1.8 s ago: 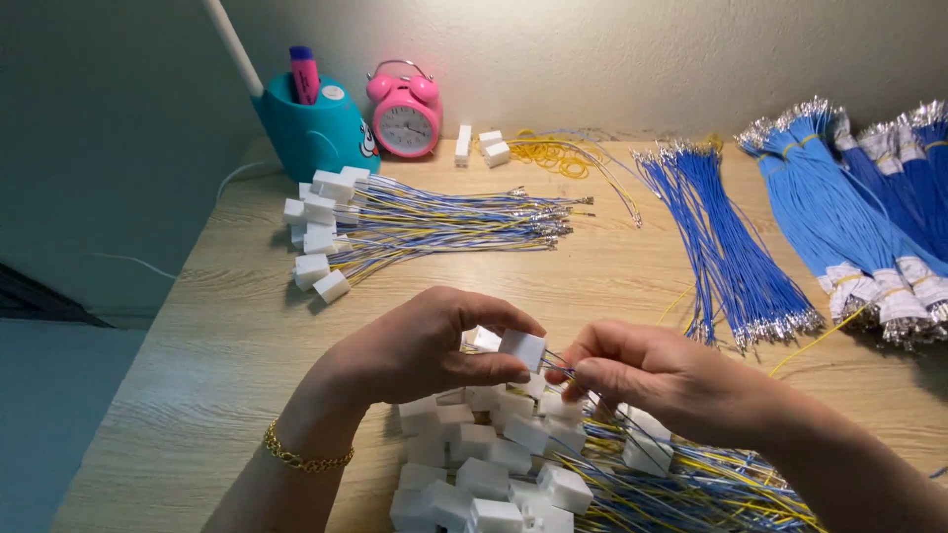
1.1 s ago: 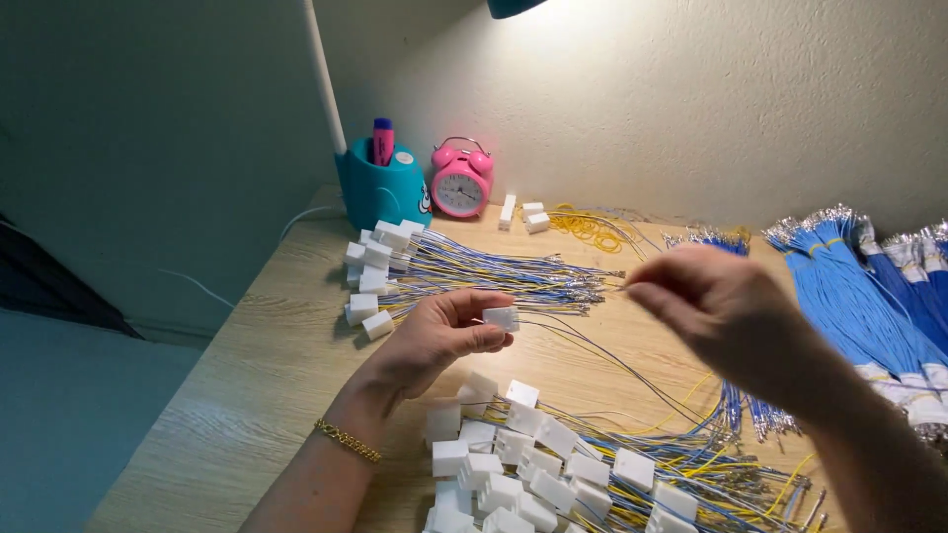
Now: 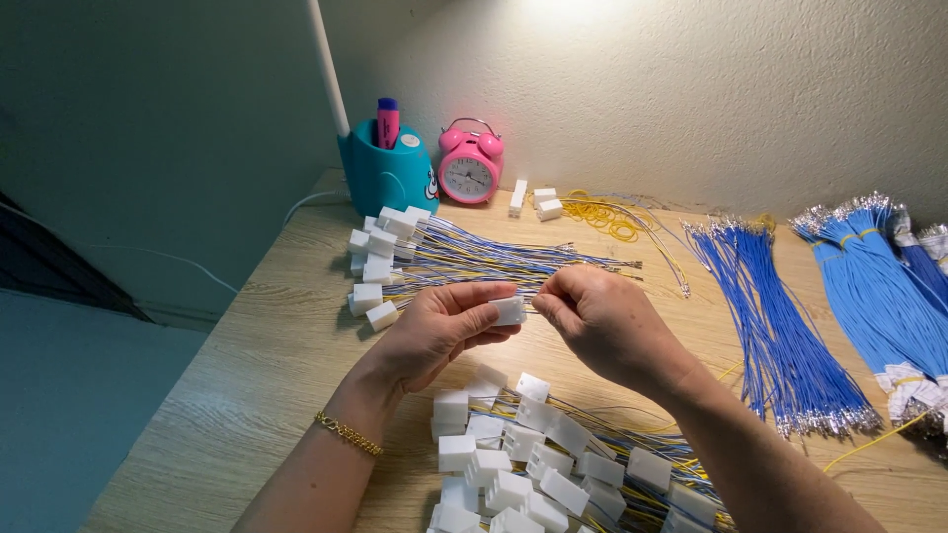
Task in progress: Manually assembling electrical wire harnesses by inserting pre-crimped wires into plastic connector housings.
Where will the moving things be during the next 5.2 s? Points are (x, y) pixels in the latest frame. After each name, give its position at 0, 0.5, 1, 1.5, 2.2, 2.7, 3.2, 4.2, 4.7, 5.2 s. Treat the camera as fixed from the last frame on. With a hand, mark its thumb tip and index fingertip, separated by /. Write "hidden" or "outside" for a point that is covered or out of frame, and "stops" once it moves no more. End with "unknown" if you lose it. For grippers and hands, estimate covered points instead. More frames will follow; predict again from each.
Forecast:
white connector housing with wires: (508, 311) (506, 311) (511, 316) (513, 315) (506, 311) (467, 275) (382, 243) hidden hidden hidden
blue crimped wire: (530, 303) (530, 303) (529, 308) (531, 307) (524, 301) (517, 294) (532, 269) hidden hidden hidden
white connector housing with wires: hidden hidden hidden hidden hidden hidden hidden (536, 380) (545, 334) (492, 297)
left hand: (498, 310)/(513, 285) (496, 309)/(511, 285) (501, 313)/(517, 290) (503, 312)/(518, 288) (493, 309)/(508, 286) (458, 270)/(472, 247) (372, 250)/(376, 241) (534, 349)/(552, 345) (534, 332)/(553, 314) (486, 306)/(497, 280)
right hand: (538, 299)/(548, 311) (538, 301)/(550, 313) (533, 304)/(541, 313) (536, 299)/(541, 307) (534, 302)/(537, 307) (534, 309)/(529, 309) (568, 283)/(569, 286) (575, 401)/(589, 411) (596, 358)/(592, 366) (727, 375)/(703, 388)

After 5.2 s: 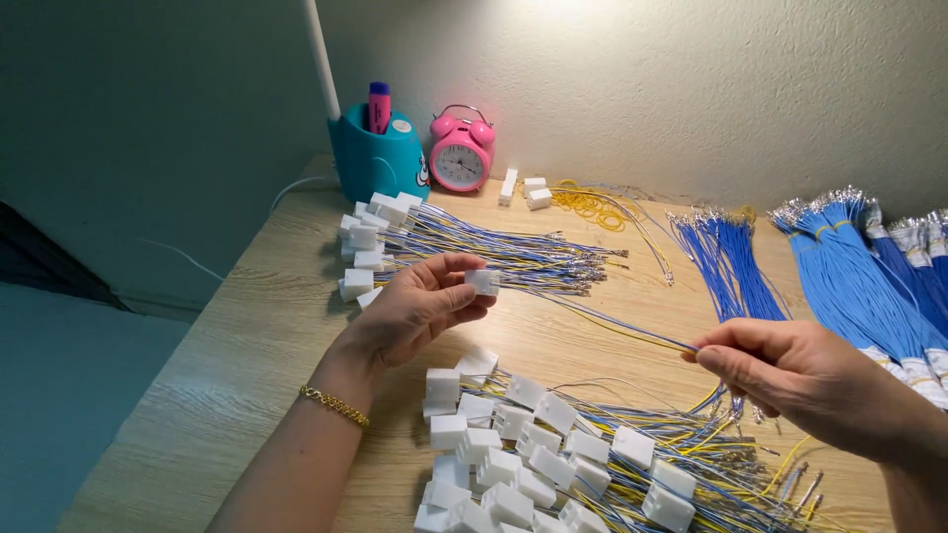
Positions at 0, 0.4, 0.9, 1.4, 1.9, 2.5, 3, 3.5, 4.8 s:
white connector housing with wires: (481, 281) (490, 292) (495, 301) (502, 306) stops
blue crimped wire: hidden hidden hidden (690, 229) (543, 294) (536, 294) (528, 300) stops
left hand: (476, 291)/(486, 265) (476, 291)/(487, 281) (484, 295)/(493, 284) (491, 302)/(502, 287) (491, 301)/(502, 285) (493, 299)/(504, 285) stops
right hand: (707, 357)/(685, 371) (740, 289)/(735, 297) (706, 246)/(736, 263) (702, 226)/(691, 229) (550, 300)/(554, 309) (546, 296)/(556, 312) (536, 300)/(547, 315) (529, 301)/(535, 311) (528, 301)/(532, 312)

